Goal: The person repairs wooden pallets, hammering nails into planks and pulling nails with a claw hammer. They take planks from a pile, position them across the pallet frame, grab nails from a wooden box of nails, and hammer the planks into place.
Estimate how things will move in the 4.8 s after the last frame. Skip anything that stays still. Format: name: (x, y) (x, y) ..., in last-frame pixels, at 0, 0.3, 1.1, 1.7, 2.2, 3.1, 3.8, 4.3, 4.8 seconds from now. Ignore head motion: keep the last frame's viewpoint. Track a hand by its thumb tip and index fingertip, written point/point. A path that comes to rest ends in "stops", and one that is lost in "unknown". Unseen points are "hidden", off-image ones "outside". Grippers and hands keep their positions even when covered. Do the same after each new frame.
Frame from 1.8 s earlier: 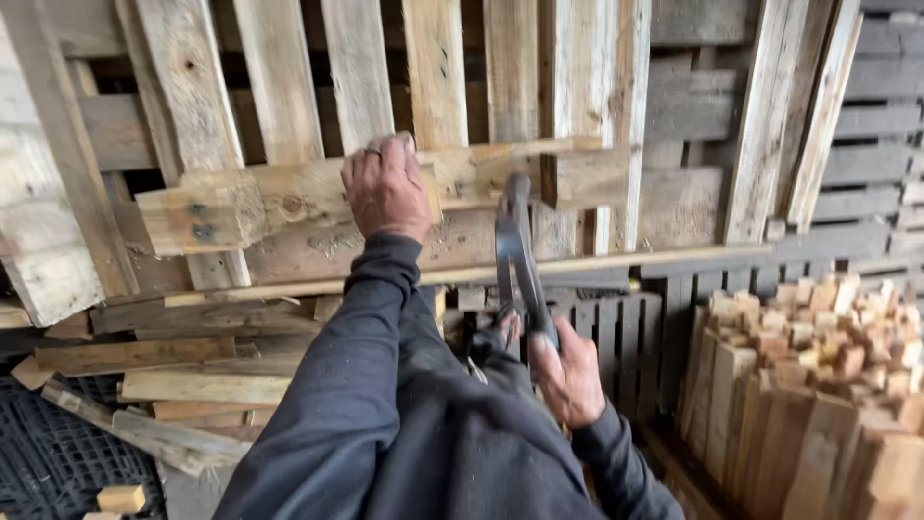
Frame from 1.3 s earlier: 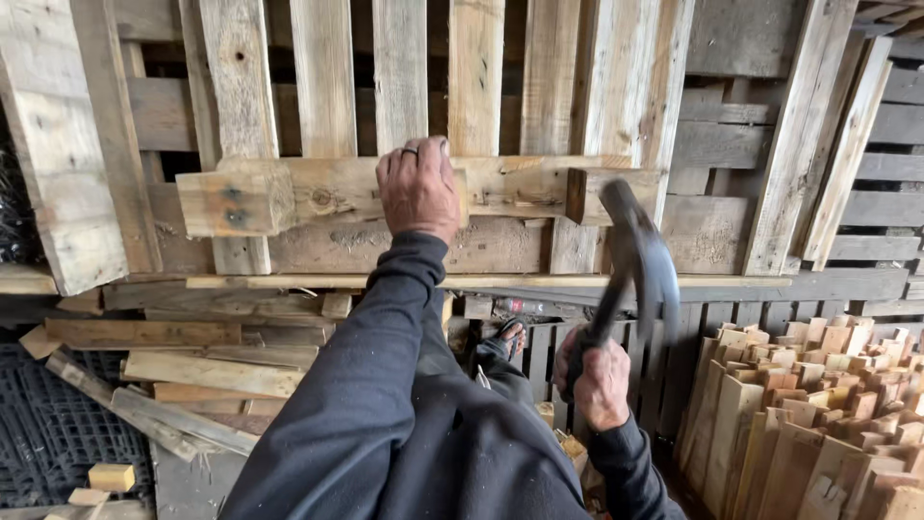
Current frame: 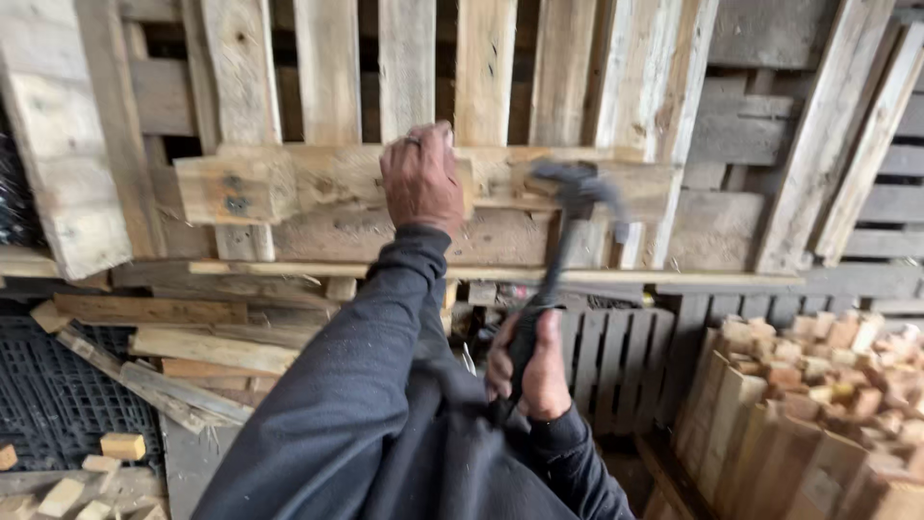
claw hammer with black grip: (550, 282) (540, 299) (558, 291) (414, 326) (399, 351) (417, 304) (426, 256) (442, 227) (421, 221)
left hand: (445, 140)/(444, 126) (443, 140)/(442, 121) (311, 109)/(301, 81) (246, 92)/(245, 80) (242, 97)/(236, 82) (238, 90)/(232, 79) (219, 103)/(216, 110) stops
right hand: (556, 316)/(510, 343) (523, 313)/(514, 317) (550, 315)/(556, 331) (421, 342)/(433, 320) (398, 361)/(418, 325) (426, 332)/(451, 309) (413, 264)/(432, 261) (443, 239)/(457, 257) (421, 249)/(442, 239)

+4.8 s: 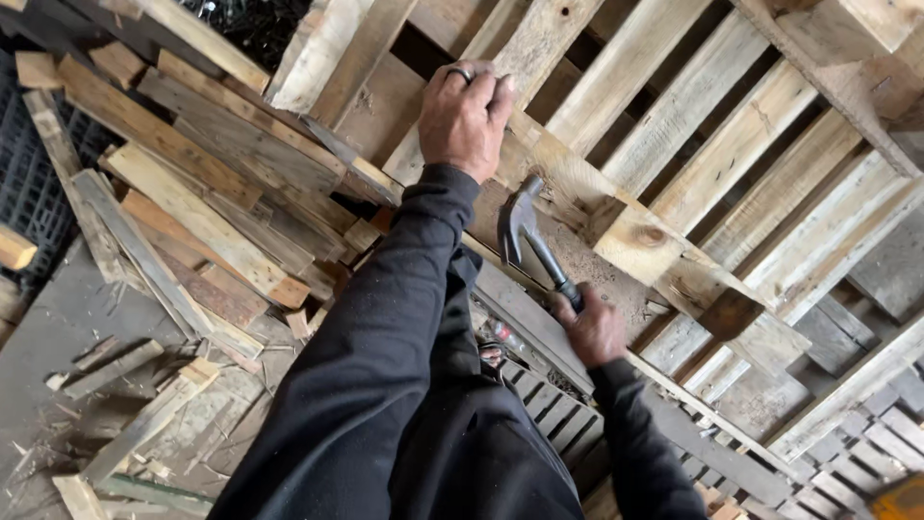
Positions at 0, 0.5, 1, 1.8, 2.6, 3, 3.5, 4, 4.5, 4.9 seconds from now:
claw hammer with black grip: (559, 277) (556, 275) (552, 279) (742, 94) stops
left hand: (507, 83)/(494, 80) (509, 83)/(494, 82) (508, 78)/(494, 79) (528, 85)/(524, 81) (733, 367)/(722, 339) (559, 367)/(536, 349) (394, 348)/(391, 339) (315, 254)/(301, 260) (319, 207)/(295, 245) (314, 222)/(319, 256)
right hand: (545, 301)/(565, 302) (556, 292)/(539, 318) (556, 294)/(534, 323) (750, 184)/(772, 161) (566, 165)/(581, 154) (570, 166)/(591, 162) (489, 255)/(494, 250) (337, 300)/(343, 299) (368, 281)/(375, 283) (370, 281)/(376, 288)

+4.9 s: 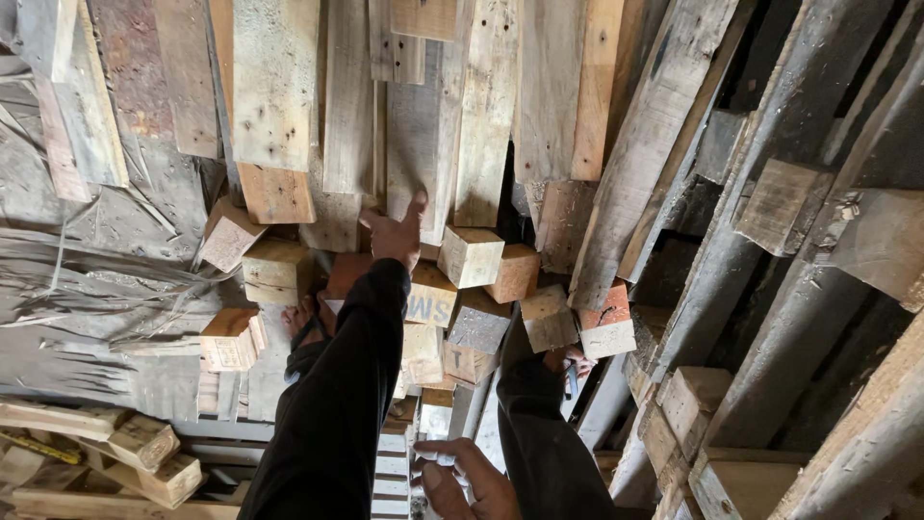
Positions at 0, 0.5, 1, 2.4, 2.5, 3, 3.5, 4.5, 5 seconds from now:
pale plank with blue-grey stain: hidden hidden (453, 480) outside outside outside outside hidden hidden
pale plank with yellow-marked end: hidden hidden (436, 458) outside outside outside outside outside outside
weathered grey-brown plank: (414, 130) (404, 140) (422, 432) outside outside outside outside outside outside
left hand: (428, 189)/(366, 209) (402, 225)/(414, 234) outside unknown
right hand: (434, 462)/(420, 452) (479, 425)/(462, 408) (435, 483)/(414, 459) outside outside outside outside outside outside

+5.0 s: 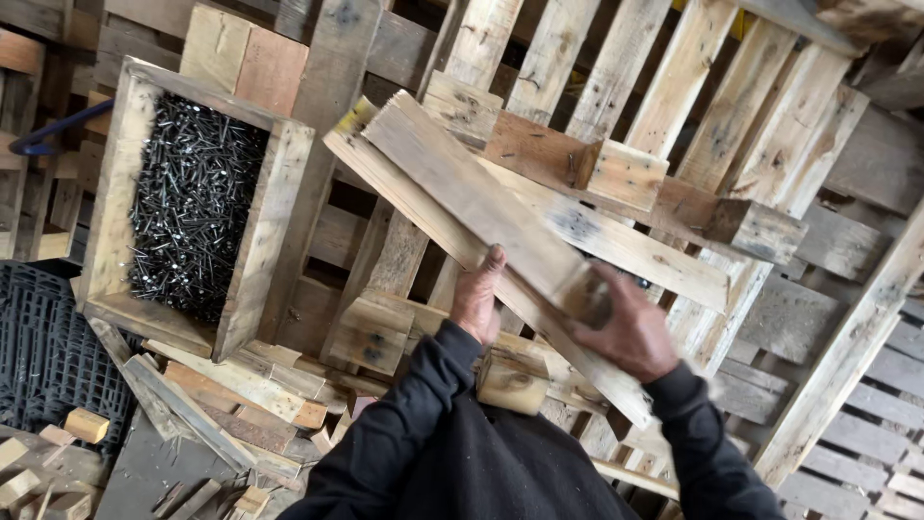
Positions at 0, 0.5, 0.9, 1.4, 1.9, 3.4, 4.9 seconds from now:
pale plank with blue-grey stain: (577, 228) (577, 228) (577, 228) (562, 233) (629, 188) (650, 188) (636, 87)
pale plank with yellow-marked end: (484, 274) (492, 288) (475, 308) (492, 319) stops
weathered grey-brown plank: (491, 217) (755, 64) (755, 64) (755, 64) (755, 64) (755, 64) hidden
left hand: (500, 247)/(505, 246) (496, 281)/(502, 277) (505, 272)/(494, 260) (508, 220)/(509, 227) (547, 192)/(542, 209) (689, 277)/(722, 216) (438, 298)/(411, 246)
right hand: (569, 327)/(596, 262) (637, 264)/(626, 230) (611, 352)/(622, 326) (703, 303)/(718, 297) (780, 286)/(798, 275) (746, 269)/(746, 263) (771, 229)/(784, 219)

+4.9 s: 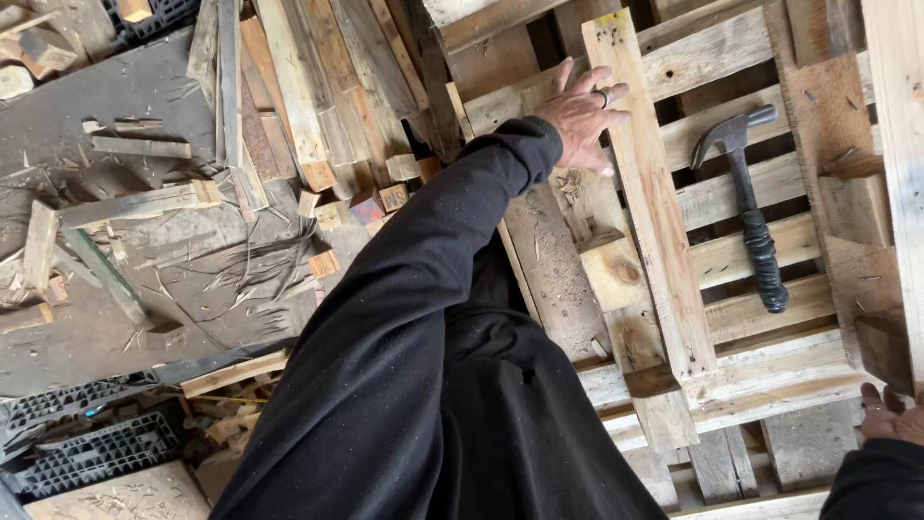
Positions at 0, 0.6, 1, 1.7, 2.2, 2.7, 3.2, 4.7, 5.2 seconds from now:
pale plank with blue-grey stain: (901, 188) (899, 179) (898, 173) (920, 177) stops
left hand: (601, 180)/(622, 118) (600, 182)/(618, 130) (596, 183)/(615, 136) outside outside outside outside outside outside
right hand: (879, 390)/(890, 394) (859, 393)/(866, 395) (863, 393)/(868, 395) (605, 185)/(603, 169) outside outside outside outside outside

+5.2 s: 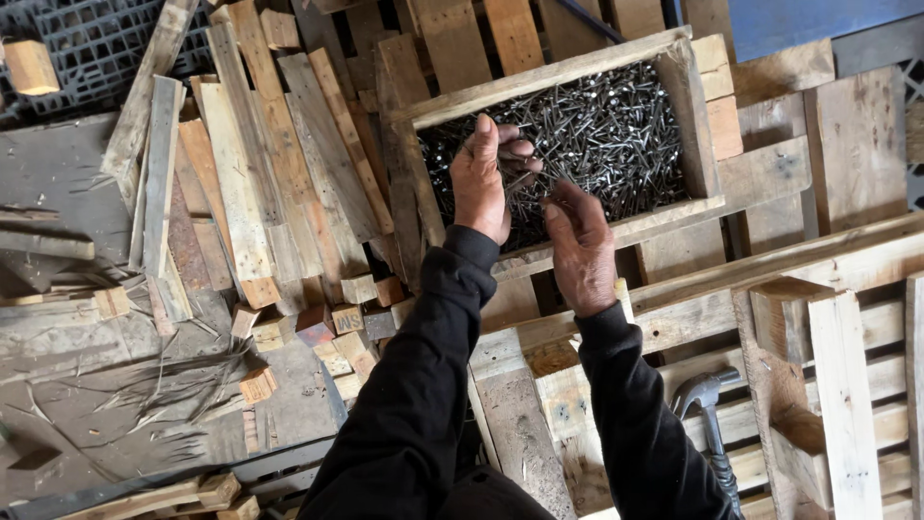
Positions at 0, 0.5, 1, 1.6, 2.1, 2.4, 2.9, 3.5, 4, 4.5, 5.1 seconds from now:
claw hammer with black grip: (718, 451) (718, 451) (718, 451) (718, 451) (718, 451) (718, 451) (683, 471) outside outside outside outside
pale plank with blue-grey stain: (847, 448) (847, 448) (847, 448) (847, 448) (847, 448) (847, 448) (847, 448) (847, 448) (847, 448) (798, 498) (773, 457)
handful of steel nails: (523, 176) (511, 176) (509, 187) (601, 510) outside outside outside outside outside outside outside
left hand: (484, 124)/(513, 140) (493, 119)/(513, 116) (473, 129)/(516, 158) (623, 479)/(636, 487) outside outside outside outside outside outside outside
right hand: (550, 209)/(557, 181) (531, 214)/(534, 191) (549, 225)/(545, 206) outside/(629, 495) outside outside (662, 516)/(695, 493) outside outside outside outside

